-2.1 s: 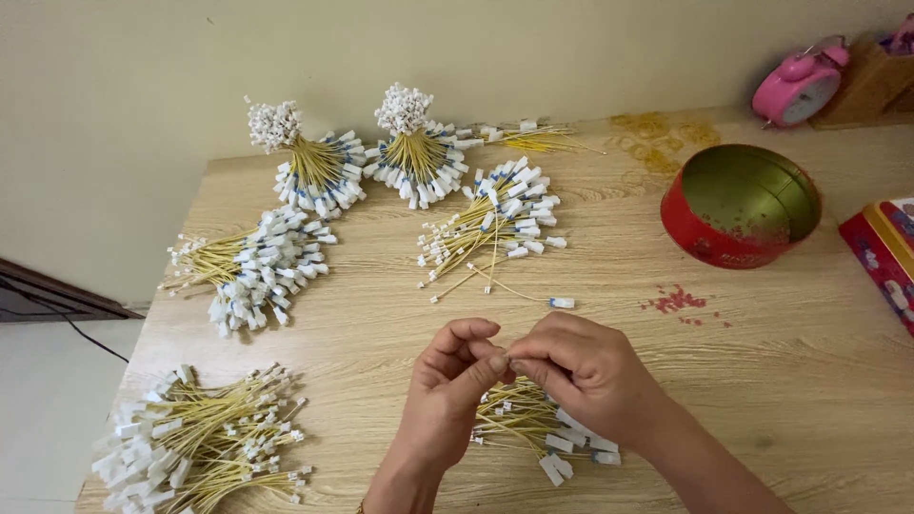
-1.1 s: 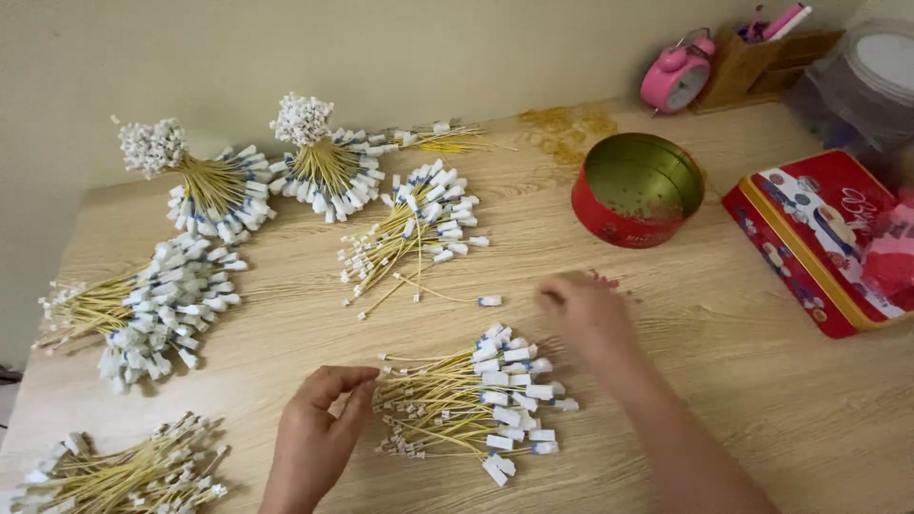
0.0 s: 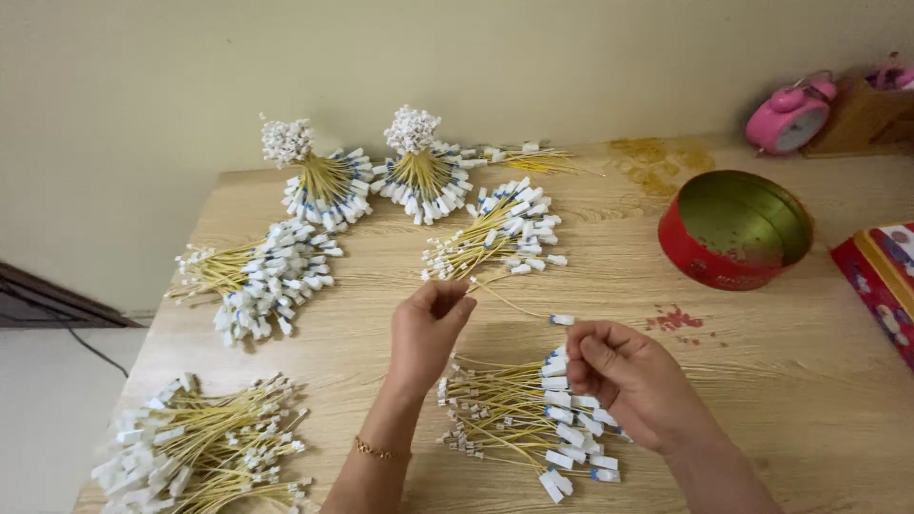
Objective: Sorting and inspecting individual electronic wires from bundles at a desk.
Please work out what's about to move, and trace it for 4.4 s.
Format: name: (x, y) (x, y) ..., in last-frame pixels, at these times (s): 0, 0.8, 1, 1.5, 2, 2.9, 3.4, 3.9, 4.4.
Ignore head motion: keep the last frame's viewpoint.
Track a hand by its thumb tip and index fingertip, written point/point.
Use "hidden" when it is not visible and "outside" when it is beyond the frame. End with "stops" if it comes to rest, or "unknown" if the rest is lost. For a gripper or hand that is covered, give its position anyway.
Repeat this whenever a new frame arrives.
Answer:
yellow wire with white connectors: (494, 267) (554, 348) (551, 341) (533, 365) (536, 378) hidden hidden hidden hidden
yellow wire with white connectors: (523, 311) (523, 311) (523, 311) (523, 311) (523, 311) (523, 311) (525, 309) (507, 274) (555, 348)
left hand: (470, 300)/(466, 290) (479, 348)/(478, 332) (485, 354)/(480, 328) (497, 367)/(493, 341) (494, 369)/(490, 341) (437, 347)/(434, 342) (480, 282)/(485, 278) (479, 292)/(477, 285) (483, 347)/(489, 339)
right hand: (590, 342)/(572, 342) (523, 366)/(511, 355) (514, 359)/(511, 348) (512, 369)/(518, 358) (515, 377)/(506, 366) (651, 319)/(649, 309) (655, 331)/(658, 328) (602, 337)/(601, 333) (520, 361)/(515, 350)

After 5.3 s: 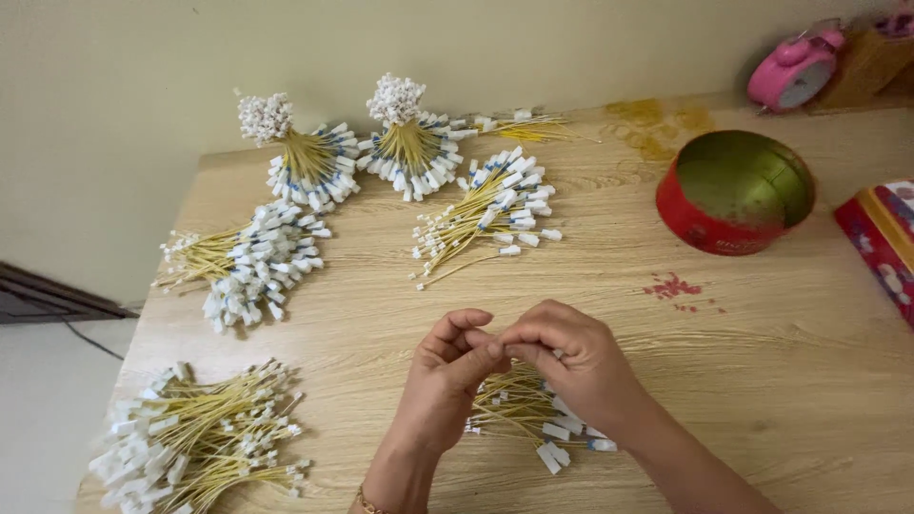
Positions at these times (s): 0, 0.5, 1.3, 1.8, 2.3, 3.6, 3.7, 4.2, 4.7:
yellow wire with white connectors: (468, 263) (468, 263) (473, 271) (473, 264) (513, 318) (532, 339) (529, 343) (519, 351) hidden
left hand: (491, 346)/(485, 321) (485, 354)/(484, 330) (428, 297)/(419, 288) (436, 294)/(429, 290) (468, 308)/(469, 306) (484, 325)/(478, 304) (481, 329)/(474, 306) (443, 342)/(451, 331) (423, 275)/(414, 273)
right hand: (511, 351)/(504, 342) (508, 350)/(499, 342) (645, 294)/(653, 293) (608, 302)/(604, 293) (533, 325)/(525, 316) (504, 336)/(500, 322) (504, 341)/(494, 332) (487, 361)/(481, 352) (719, 314)/(723, 301)

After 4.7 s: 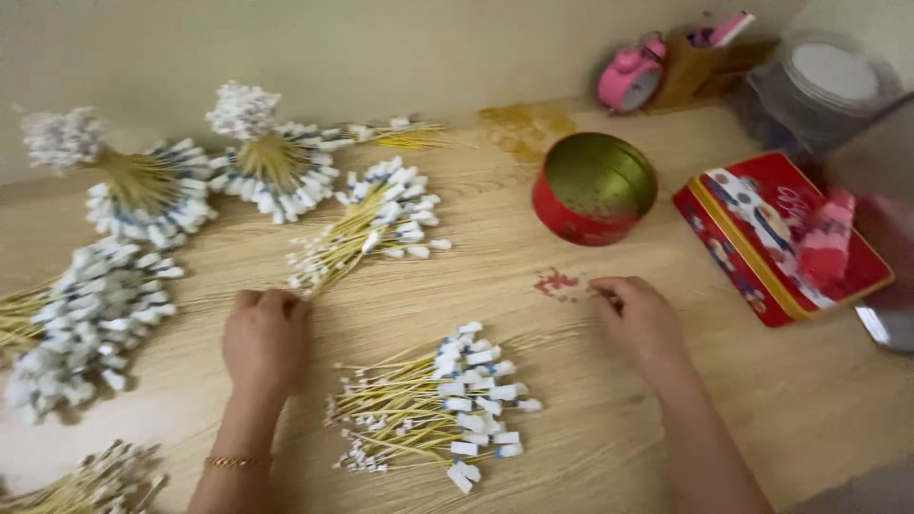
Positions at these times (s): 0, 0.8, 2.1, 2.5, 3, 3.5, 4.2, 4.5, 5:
yellow wire with white connectors: (343, 268) (360, 293) (422, 363) (425, 362) (424, 356) (425, 362) (431, 355) (414, 349) hidden
left hand: (305, 305)/(295, 303) (315, 332)/(303, 326) (379, 351)/(381, 332) (377, 354)/(377, 336) (383, 365)/(374, 332) (386, 374)/(379, 337) (378, 381)/(373, 341) (339, 376)/(341, 367) (315, 318)/(301, 307)
right hand: (595, 300)/(597, 287) (536, 287)/(544, 279) (421, 349)/(414, 343) (417, 356)/(403, 346) (401, 369)/(395, 356) (401, 378)/(401, 369) (389, 378)/(382, 370) (512, 275)/(520, 266) (536, 272)/(547, 268)

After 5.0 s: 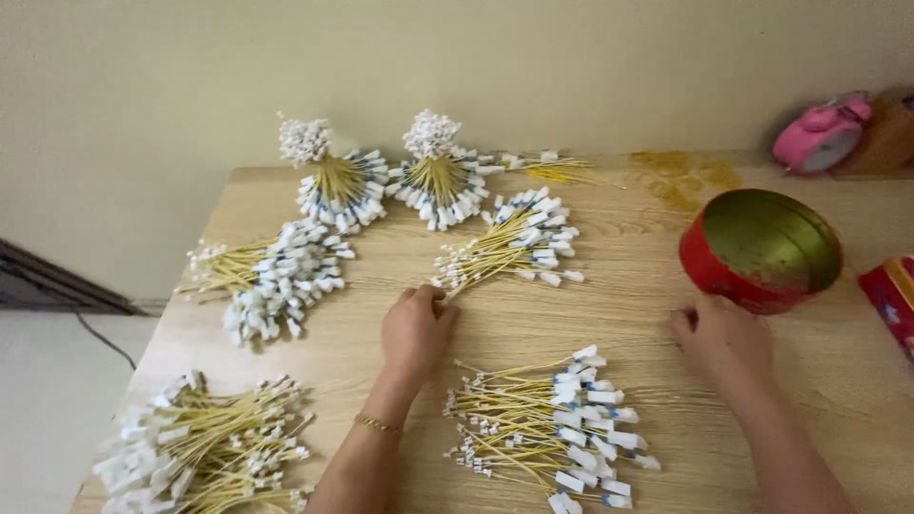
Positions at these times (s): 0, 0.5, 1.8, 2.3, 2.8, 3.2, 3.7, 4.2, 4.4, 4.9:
yellow wire with white connectors: hidden (491, 259) (515, 311) (559, 361) (561, 370) (561, 373) (563, 361) (551, 356) stops
left hand: (450, 308)/(441, 296) (438, 278)/(426, 271) (474, 306)/(467, 303) (511, 354)/(516, 344) (515, 362)/(517, 335) (518, 365)/(520, 340) (507, 370)/(506, 339) (479, 364)/(481, 355) (459, 312)/(453, 292) (468, 263)/(464, 247)
right hand: (677, 319)/(690, 318) (635, 341)/(632, 331) (582, 365)/(572, 349) (538, 368)/(535, 354) (536, 375)/(533, 362) (536, 378)/(535, 369) (534, 377)/(528, 368) (690, 346)/(693, 337) (756, 345)/(754, 325) (712, 322)/(717, 313)

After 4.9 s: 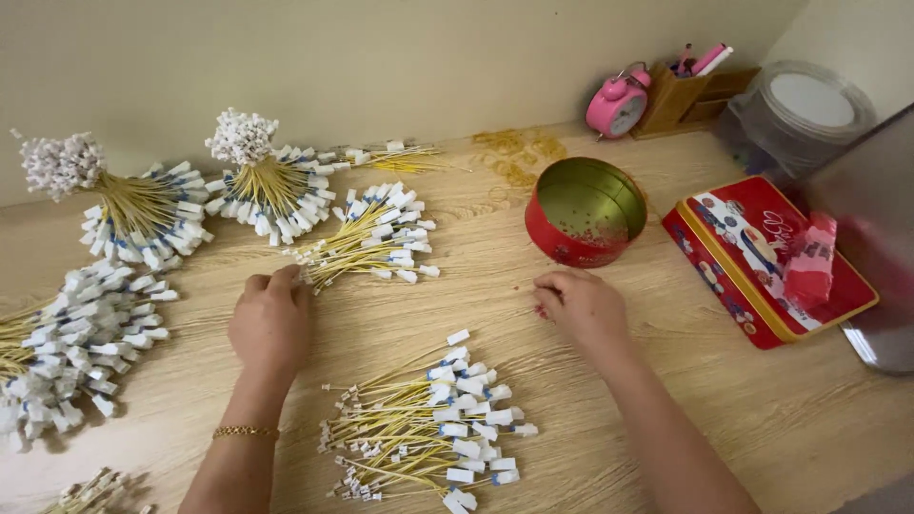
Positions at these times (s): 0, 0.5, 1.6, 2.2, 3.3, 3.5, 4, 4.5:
yellow wire with white connectors: (357, 263) (359, 267) (420, 357) (418, 367) (418, 355) (420, 356) (416, 361) (385, 362)
left hand: (303, 286)/(295, 270) (303, 305)/(296, 296) (338, 365)/(348, 355) (348, 379)/(350, 369) (350, 392)/(336, 358) (358, 394)/(345, 363) (329, 401)/(333, 380) (325, 328)/(320, 312)
right hand: (540, 288)/(543, 278) (511, 286)/(522, 284) (383, 383)/(375, 371) (374, 388)/(368, 374) (383, 393)/(369, 388) (377, 396)/(370, 392) (408, 392)/(398, 377) (535, 318)/(544, 315)

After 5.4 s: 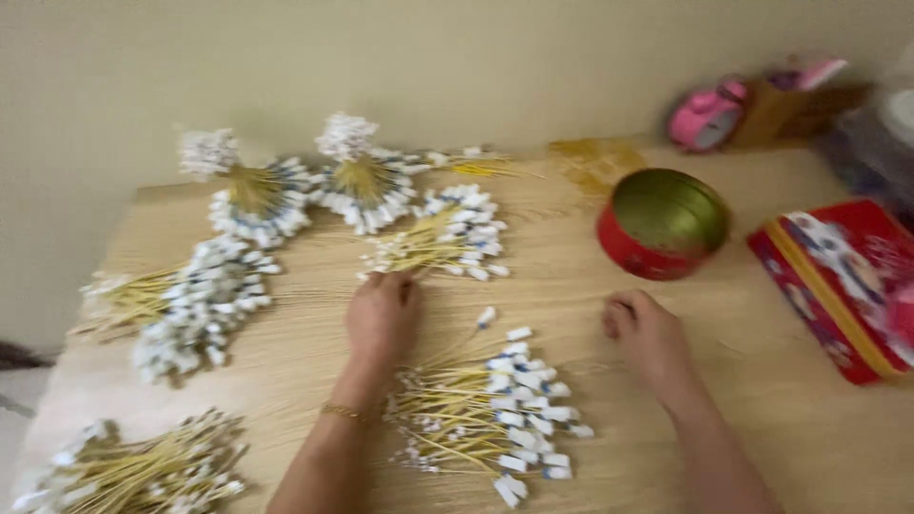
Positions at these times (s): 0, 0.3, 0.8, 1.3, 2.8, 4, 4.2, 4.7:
yellow wire with white connectors: (436, 267) (436, 271) (427, 280) (468, 346) (477, 348) (458, 349) (458, 349) hidden
yellow wire with white connectors: hidden hidden hidden hidden hidden (432, 250) (443, 278) (470, 373)
left hand: (414, 285)/(410, 280) (415, 286)/(410, 283) (392, 311)/(397, 305) (413, 343)/(419, 332) (428, 391)/(428, 362) (404, 268)/(399, 259) (410, 308)/(408, 300) (414, 364)/(418, 349)
right hand: (615, 307)/(613, 304) (612, 301)/(609, 297) (530, 338)/(519, 331) (451, 362)/(444, 348) (450, 393)/(450, 383) (589, 286)/(598, 283) (547, 303)/(552, 302) (470, 379)/(461, 371)

